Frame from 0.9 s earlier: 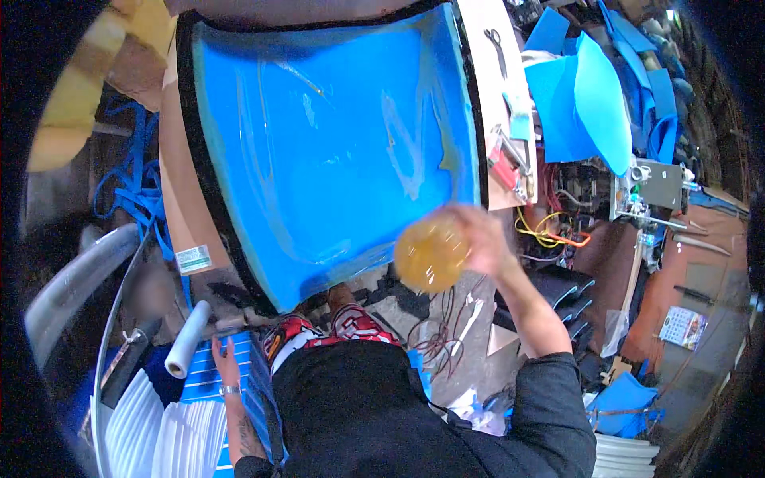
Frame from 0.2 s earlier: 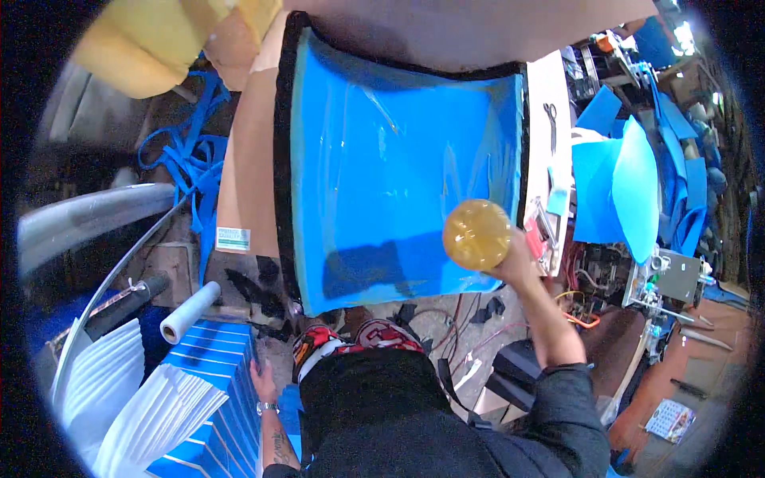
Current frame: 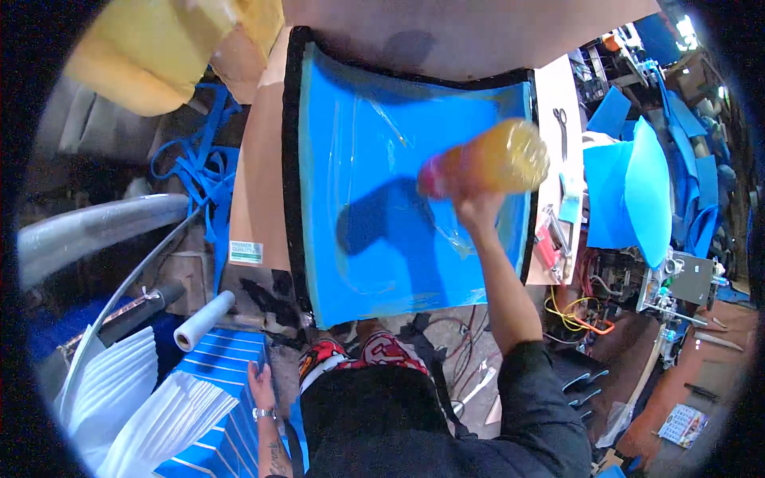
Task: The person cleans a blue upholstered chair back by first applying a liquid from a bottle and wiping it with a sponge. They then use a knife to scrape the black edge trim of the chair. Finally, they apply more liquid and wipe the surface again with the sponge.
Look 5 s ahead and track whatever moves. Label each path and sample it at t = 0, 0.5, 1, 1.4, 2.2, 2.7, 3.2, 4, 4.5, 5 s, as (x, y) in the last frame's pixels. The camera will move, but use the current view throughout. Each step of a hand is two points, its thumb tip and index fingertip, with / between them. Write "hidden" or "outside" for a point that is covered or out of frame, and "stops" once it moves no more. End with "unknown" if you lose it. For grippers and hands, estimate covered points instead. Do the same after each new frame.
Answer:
plastic bottle of amber liquid: (488, 164) (463, 285) (433, 166) (427, 108) (390, 237) (520, 304) (597, 190) (552, 169) stops
blue and black chair back with plywood base: (409, 191) (409, 191) (409, 191) (409, 191) (409, 191) (409, 191) (409, 191) (409, 191) (435, 274) (502, 218)
left hand: (266, 367)/(250, 361) (254, 362)/(239, 355) (238, 359)/(222, 352) (243, 358)/(228, 349) (271, 368)/(253, 360) (278, 354)/(267, 345) (291, 353)/(280, 345) (247, 348)/(257, 311) (227, 422)/(251, 374) outside/(110, 264)
right hand: (447, 180)/(464, 157) (418, 285)/(437, 262) (384, 179)/(416, 158) (370, 123)/(397, 108) (366, 260)/(390, 221) (498, 301)/(516, 276) (602, 189)/(597, 169) (526, 247)/(487, 247) (565, 336)/(528, 328) (631, 309)/(637, 272)

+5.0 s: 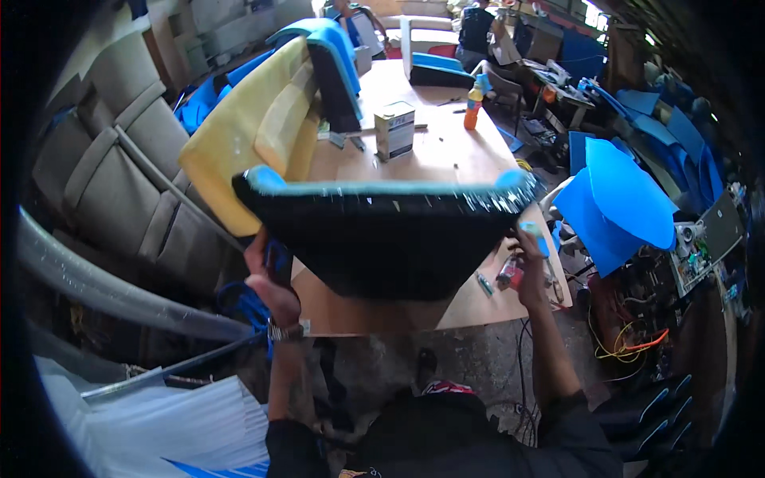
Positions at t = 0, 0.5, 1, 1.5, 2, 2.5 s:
blue and black chair back with plywood base: (385, 233) (367, 234) (378, 146) (491, 40) (715, 384) hidden
left hand: (247, 284)/(264, 227) (277, 261)/(279, 247) (297, 231)/(296, 223) (329, 86)/(330, 70) (731, 254)/(727, 222) unknown
right hand: (520, 247)/(514, 225) (475, 244)/(468, 237) (476, 208)/(470, 208) (625, 197)/(643, 202) outside unknown

